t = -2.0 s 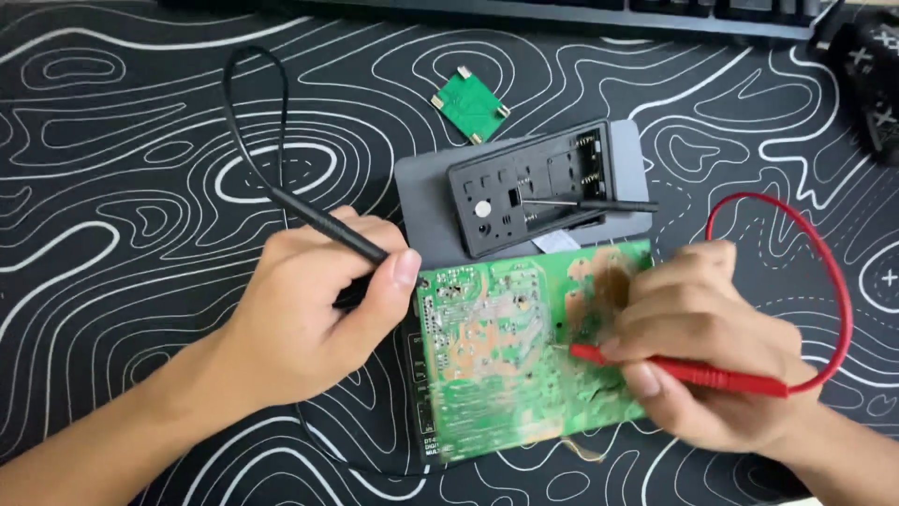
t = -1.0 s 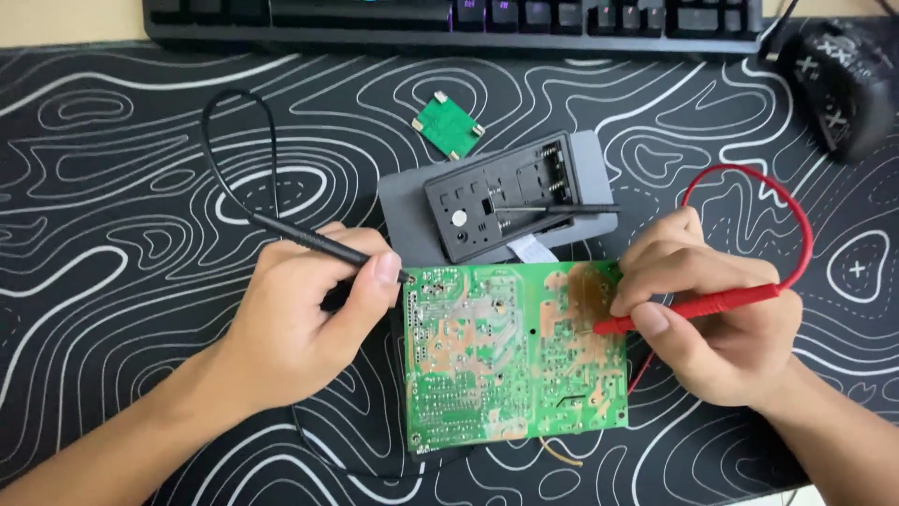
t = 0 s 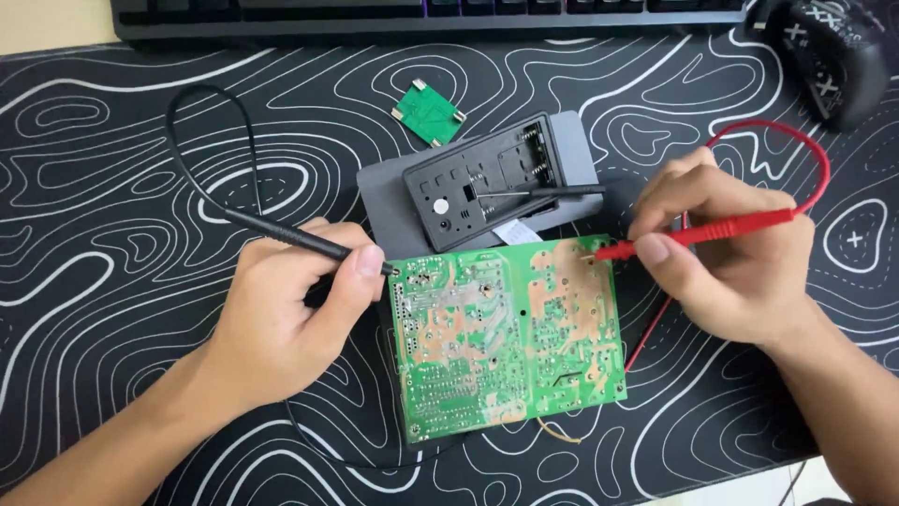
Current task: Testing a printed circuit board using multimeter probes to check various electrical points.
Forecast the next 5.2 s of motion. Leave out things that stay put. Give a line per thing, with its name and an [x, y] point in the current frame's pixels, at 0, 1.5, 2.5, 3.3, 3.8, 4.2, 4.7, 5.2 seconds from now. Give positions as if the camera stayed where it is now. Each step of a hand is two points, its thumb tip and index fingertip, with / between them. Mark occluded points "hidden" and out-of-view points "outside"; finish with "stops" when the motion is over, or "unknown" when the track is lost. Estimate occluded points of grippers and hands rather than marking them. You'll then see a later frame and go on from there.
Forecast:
red multimeter probe: [694, 235] [618, 313] [622, 298] [592, 353] [572, 357] [568, 352] [555, 357] [563, 359]
black multimeter probe: [315, 243] [308, 238] [304, 242] [299, 256] stops
left hand: [369, 251]/[360, 311] [372, 252]/[346, 312] [372, 254]/[351, 304] [369, 266]/[369, 299] stops
right hand: [640, 232]/[640, 235] [578, 332]/[555, 301] [579, 308]/[573, 280] [587, 371]/[544, 307] [573, 369]/[529, 311] [569, 358]/[525, 314] [551, 438]/[513, 311] [562, 418]/[527, 313]

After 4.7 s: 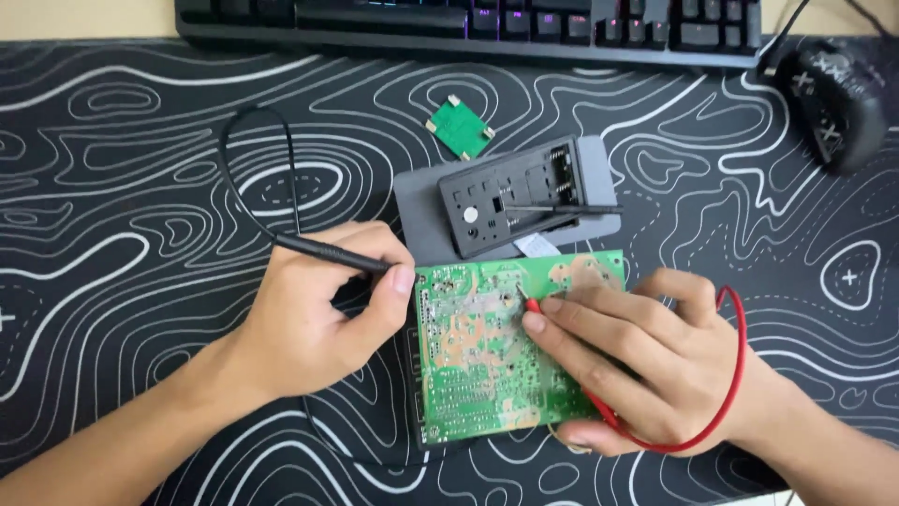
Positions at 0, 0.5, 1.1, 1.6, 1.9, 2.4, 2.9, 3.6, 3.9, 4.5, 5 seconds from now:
red multimeter probe: [573, 365] [580, 368] [578, 352] [580, 353] [608, 346] [661, 339] [680, 354] [679, 362] [678, 364] [667, 361] [676, 360]
right hand: [566, 442]/[534, 320] [578, 423]/[547, 322] [574, 398]/[541, 309] [578, 386]/[542, 306] [603, 381]/[562, 293] [664, 343]/[613, 305] [657, 338]/[619, 325] [659, 346]/[613, 339] [664, 355]/[618, 344] [647, 352]/[607, 338] [654, 338]/[616, 336]

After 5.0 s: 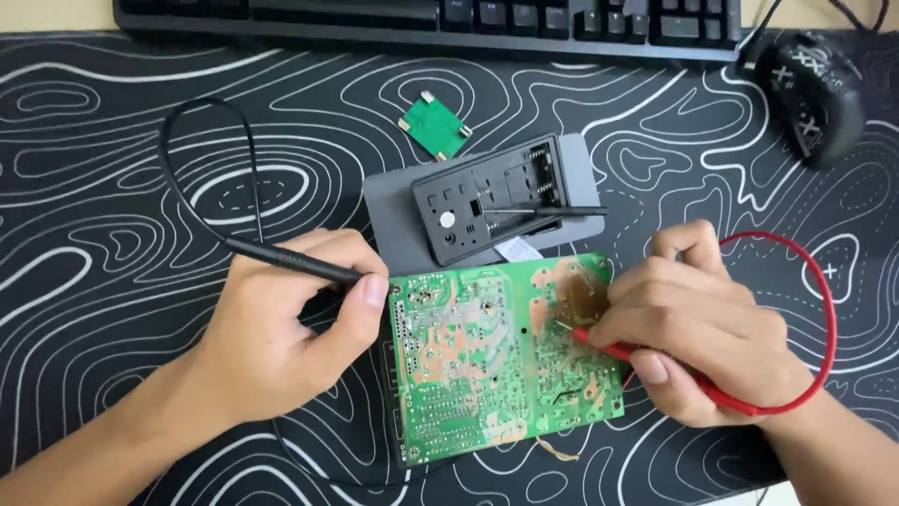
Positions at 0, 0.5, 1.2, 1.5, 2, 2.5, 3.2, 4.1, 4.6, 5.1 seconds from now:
red multimeter probe: [663, 370] [658, 367] [689, 357] [695, 365] [700, 333] [713, 357] [699, 311] [652, 300] [674, 311] [689, 315]
right hand: [640, 348]/[600, 344] [607, 333]/[601, 337] [632, 314]/[628, 328] [638, 326]/[634, 351] [636, 303]/[634, 314] [649, 322]/[641, 341] [620, 337]/[641, 316] [588, 350]/[608, 311] [629, 338]/[616, 328] [611, 329]/[683, 345]

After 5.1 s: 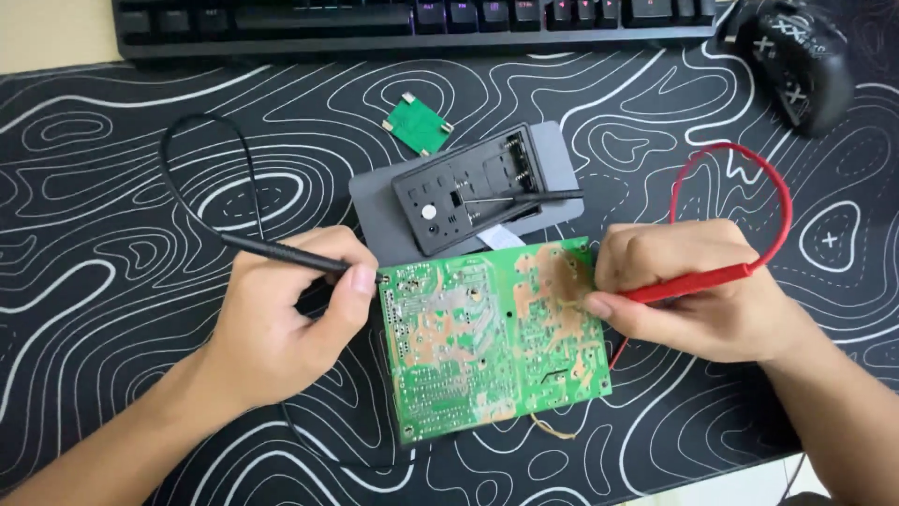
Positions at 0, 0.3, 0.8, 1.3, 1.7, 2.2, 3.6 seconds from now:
red multimeter probe: [662, 290] [658, 281] [653, 260] [622, 269] [617, 278] [615, 273] [584, 309]
right hand: [589, 307]/[658, 318] [588, 316]/[638, 319] [603, 324]/[614, 280] [585, 303]/[580, 281] [584, 313]/[573, 295] [582, 308]/[571, 290] [577, 322]/[541, 298]

